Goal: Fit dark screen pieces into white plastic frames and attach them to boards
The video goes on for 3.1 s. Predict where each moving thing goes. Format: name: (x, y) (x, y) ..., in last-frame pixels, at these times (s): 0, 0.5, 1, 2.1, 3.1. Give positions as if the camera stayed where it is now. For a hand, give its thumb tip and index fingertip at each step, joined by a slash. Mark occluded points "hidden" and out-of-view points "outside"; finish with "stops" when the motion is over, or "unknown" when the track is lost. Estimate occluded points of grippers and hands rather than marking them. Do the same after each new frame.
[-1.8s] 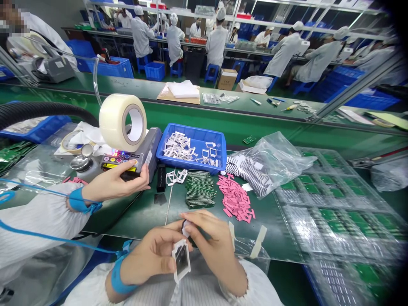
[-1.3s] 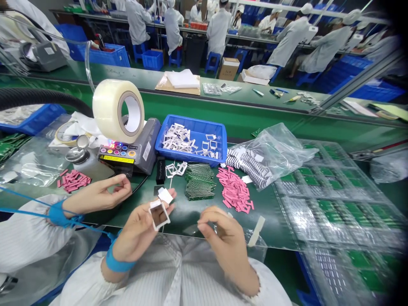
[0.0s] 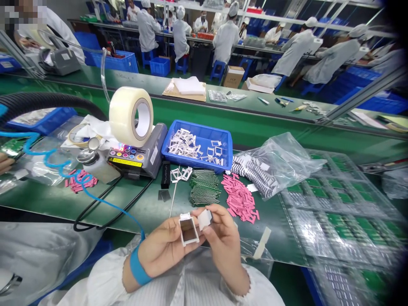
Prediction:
white plastic frame with dark screen: (188, 229) (191, 222) (188, 218) (193, 231) (179, 224)
small white backing plate: (205, 219) (194, 221) (189, 217) (193, 230) hidden
left hand: (183, 227)/(197, 215) (193, 230)/(196, 211) (183, 215)/(190, 209) (190, 228)/(198, 220) (173, 234)/(190, 225)
right hand: (207, 224)/(210, 207) (199, 231)/(192, 222) (218, 218)/(216, 214) (205, 232)/(200, 241) (187, 230)/(179, 223)

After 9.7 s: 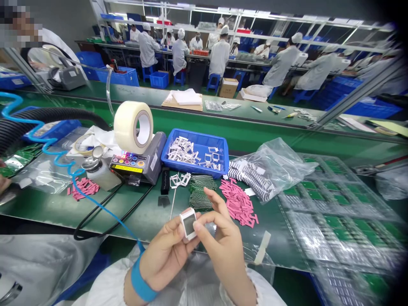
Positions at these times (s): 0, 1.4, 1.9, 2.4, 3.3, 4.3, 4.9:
white plastic frame with dark screen: (189, 224) (188, 218) (190, 222) (189, 221) (190, 223) (188, 225) (176, 219)
left hand: (185, 226)/(189, 211) (185, 218)/(190, 207) (186, 223)/(192, 211) (187, 223)/(192, 210) (187, 225)/(191, 212) (186, 225)/(190, 213) (177, 217)/(180, 209)
right hand: (195, 220)/(194, 228) (202, 223)/(200, 229) (197, 218)/(198, 224) (196, 220)/(199, 228) (194, 223)/(199, 232) (195, 215)/(195, 219) (177, 273)/(176, 228)

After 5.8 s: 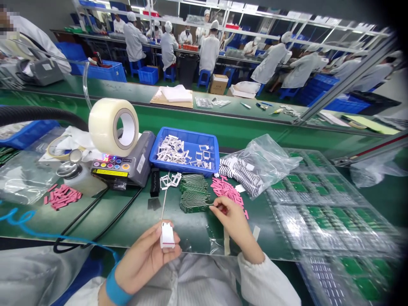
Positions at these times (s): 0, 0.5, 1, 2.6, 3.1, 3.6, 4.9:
white plastic frame with dark screen: (167, 236) (175, 252) (172, 243) hidden hidden hidden hidden
small white backing plate: (167, 234) (176, 250) (172, 241) hidden hidden hidden hidden
pink rubber connector strip: (168, 244) (173, 256) (172, 255) hidden hidden hidden hidden
green circuit board: (199, 207) (186, 234) (183, 217) (203, 227) (226, 126) hidden (215, 128)
left hand: (164, 226)/(172, 225) (176, 231)/(185, 232) (167, 231)/(179, 232) unknown
right hand: (210, 205)/(214, 208) (203, 222)/(203, 217) (195, 221)/(199, 219) (183, 236)/(185, 221) (225, 130)/(226, 130) (218, 116)/(214, 121) (124, 185)/(128, 189)

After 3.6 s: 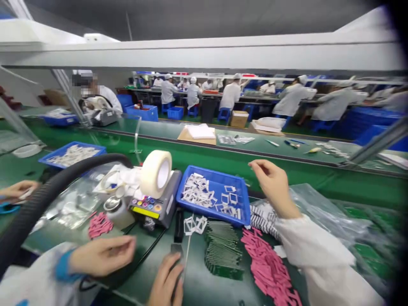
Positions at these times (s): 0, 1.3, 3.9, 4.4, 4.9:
right hand: (246, 165)/(242, 168) (152, 226)/(155, 231) unknown

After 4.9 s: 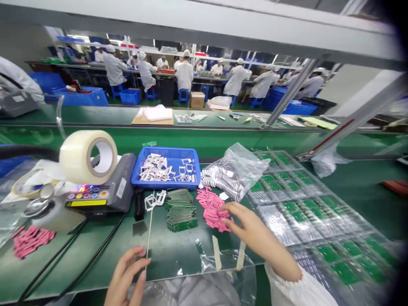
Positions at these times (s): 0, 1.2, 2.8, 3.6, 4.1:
empty white plastic frame: hidden (124, 271) outside outside outside
dark screen piece: hidden hidden hidden outside (134, 286)
right hand: (221, 219)/(216, 214) (127, 282)/(123, 283) outside outside (150, 273)/(149, 274)

